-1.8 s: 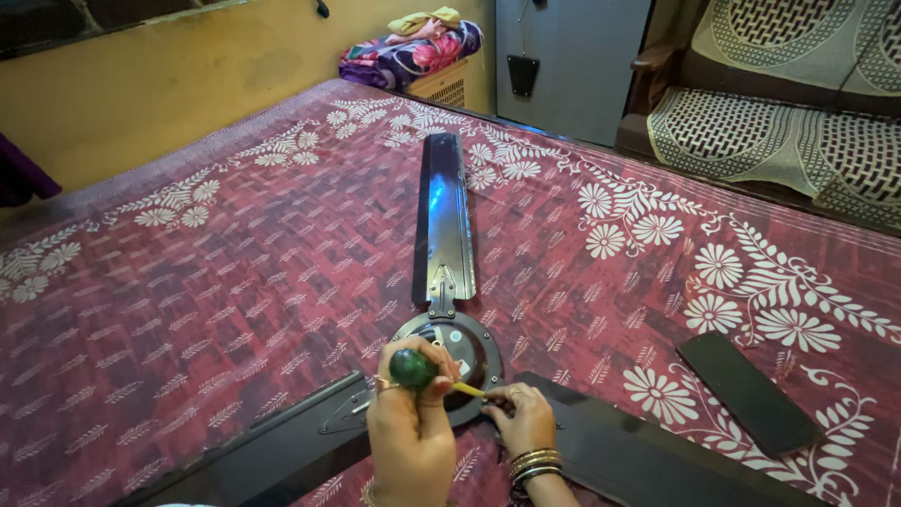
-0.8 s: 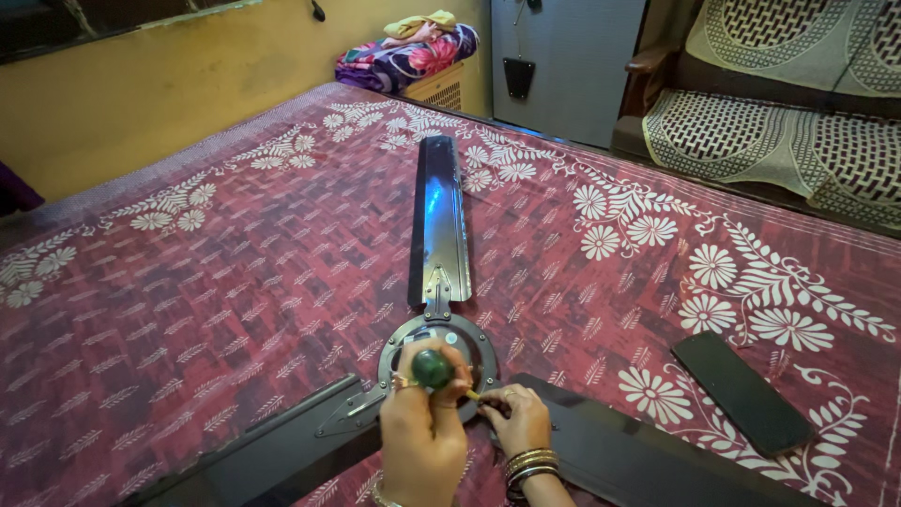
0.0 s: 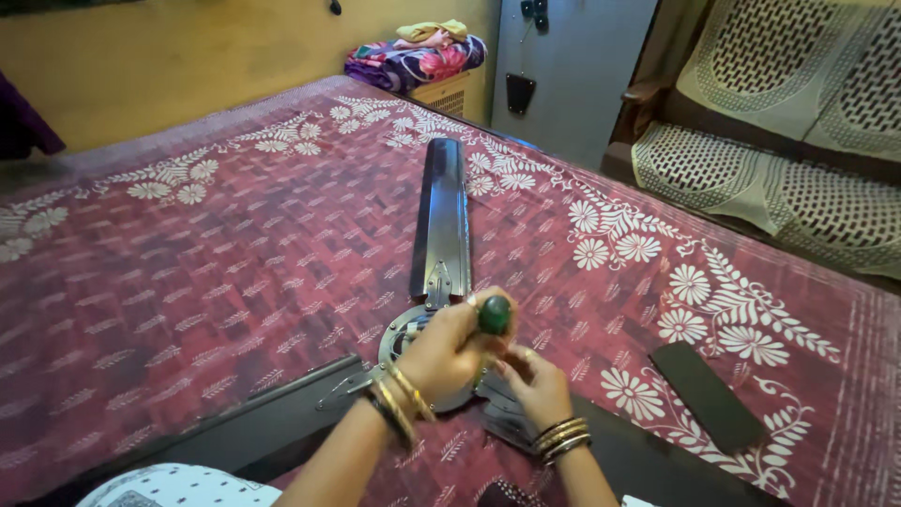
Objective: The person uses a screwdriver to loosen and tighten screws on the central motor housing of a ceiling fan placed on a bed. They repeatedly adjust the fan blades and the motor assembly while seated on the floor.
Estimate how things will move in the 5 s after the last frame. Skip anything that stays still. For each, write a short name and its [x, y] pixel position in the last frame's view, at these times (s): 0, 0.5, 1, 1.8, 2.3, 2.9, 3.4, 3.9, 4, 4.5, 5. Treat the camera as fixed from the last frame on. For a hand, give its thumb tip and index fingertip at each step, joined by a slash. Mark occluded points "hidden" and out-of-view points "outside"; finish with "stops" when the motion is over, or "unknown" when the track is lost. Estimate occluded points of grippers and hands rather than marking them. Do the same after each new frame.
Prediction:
green-handled screwdriver with yellow shaft: [493, 321] [491, 337] [386, 342] [347, 398] [377, 424] [380, 418] [380, 419] [380, 417] stops
dark three-blade ceiling fan: [429, 355] [417, 353] [405, 344] [418, 357] [422, 351] [422, 350] [421, 355] stops
left hand: [494, 342]/[504, 332] [491, 355]/[504, 312] [430, 324]/[423, 307] [329, 317]/[322, 335] [352, 357]/[349, 373] [362, 354]/[358, 369] [364, 356]/[360, 371] [366, 358]/[364, 371] [367, 358]/[365, 370] [371, 359]/[370, 374] [371, 358]/[374, 372]
right hand: [500, 363]/[501, 346] [499, 370]/[492, 363] [457, 359]/[459, 351] [459, 395]/[466, 380] [464, 384]/[475, 388] [469, 392]/[465, 383] [462, 390]/[462, 384] [470, 393]/[464, 386] [470, 394]/[467, 385] [486, 382]/[490, 379] [465, 389]/[469, 386]

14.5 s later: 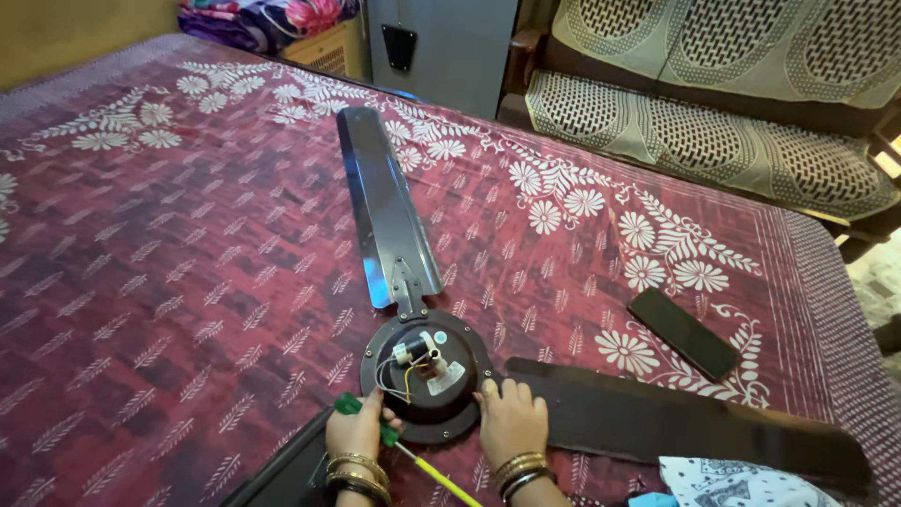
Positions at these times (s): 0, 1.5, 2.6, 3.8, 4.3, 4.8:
green-handled screwdriver with yellow shaft: [405, 451] [500, 415] [616, 395] [633, 398] [637, 389] [640, 373]
dark three-blade ceiling fan: [425, 373] [444, 372] [436, 367] [438, 372] [436, 378] [433, 379]
left hand: [375, 388]/[380, 407] [470, 329]/[492, 365] [630, 328]/[624, 359] [649, 329]/[644, 382] [660, 328]/[648, 381] [664, 314]/[653, 366]
right hand: [478, 395]/[489, 389] [515, 424]/[506, 405] [522, 388]/[502, 380] [523, 395]/[506, 386] [514, 405]/[509, 389] [513, 394]/[511, 392]

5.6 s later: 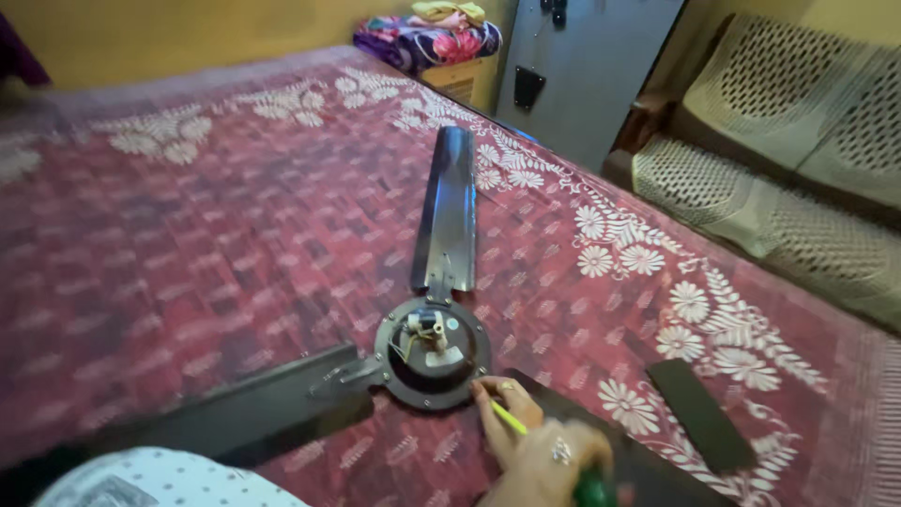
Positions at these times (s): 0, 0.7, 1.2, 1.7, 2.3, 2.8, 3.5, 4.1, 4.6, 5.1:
green-handled screwdriver with yellow shaft: [552, 453] [500, 462] [613, 434] [612, 382] [599, 369] [595, 367] [590, 367] [600, 364] [552, 321] [535, 310]
dark three-blade ceiling fan: [431, 352] [384, 327] [424, 347] [411, 340] [413, 343] [417, 347] stops
left hand: [629, 503]/[605, 471] [463, 425]/[475, 431] [426, 397]/[451, 415] [396, 383]/[439, 399] [402, 388]/[444, 404] [401, 390]/[444, 405] [406, 388]/[451, 412] [406, 391]/[456, 405] [440, 396]/[459, 416] [499, 311]/[491, 250]
right hand: [478, 387]/[480, 381] [465, 409]/[457, 390] [518, 414]/[493, 388] [510, 387]/[495, 377] [499, 378]/[481, 368] [493, 381]/[481, 372] [491, 382]/[485, 376] [494, 383]/[504, 388] [476, 374]/[485, 378] [450, 375]/[449, 373]

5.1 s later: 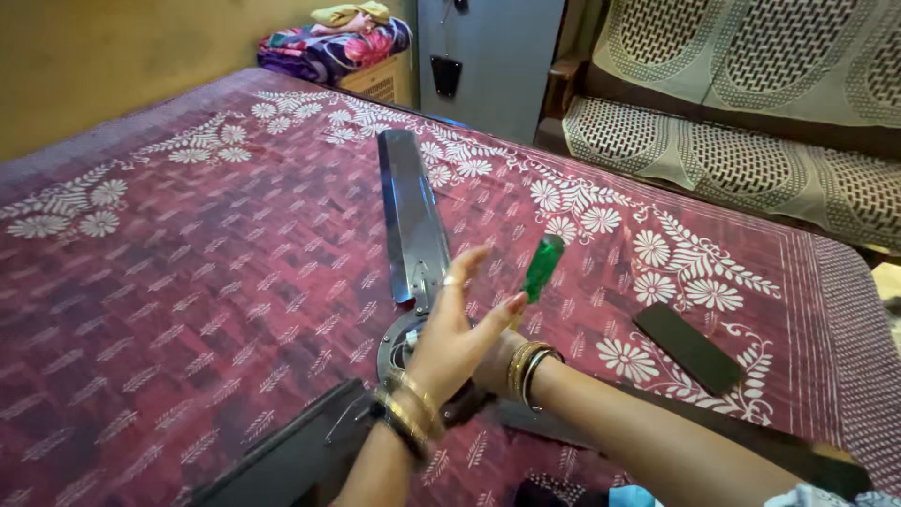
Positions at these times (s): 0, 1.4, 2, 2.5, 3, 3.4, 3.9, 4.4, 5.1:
green-handled screwdriver with yellow shaft: [528, 293] [490, 290] [502, 295] [490, 297] [485, 294] [519, 296] [523, 301] [597, 310] [563, 288]
dark three-blade ceiling fan: [427, 363] [438, 370] [435, 364] [447, 370] [432, 364] stops
left hand: [511, 305]/[486, 249] [496, 301]/[501, 267] [515, 299]/[511, 278] [483, 302]/[498, 267] [494, 307]/[489, 261] [531, 305]/[520, 257] [550, 298]/[511, 263] [615, 325]/[591, 285] [541, 303]/[562, 267]
right hand: [464, 377]/[463, 376] [483, 387]/[495, 383] [489, 391]/[498, 388] [487, 389]/[497, 387] [511, 384]/[506, 372] [515, 380]/[511, 372] [518, 377]/[513, 367] [495, 373]/[482, 348] [481, 348]/[462, 332]

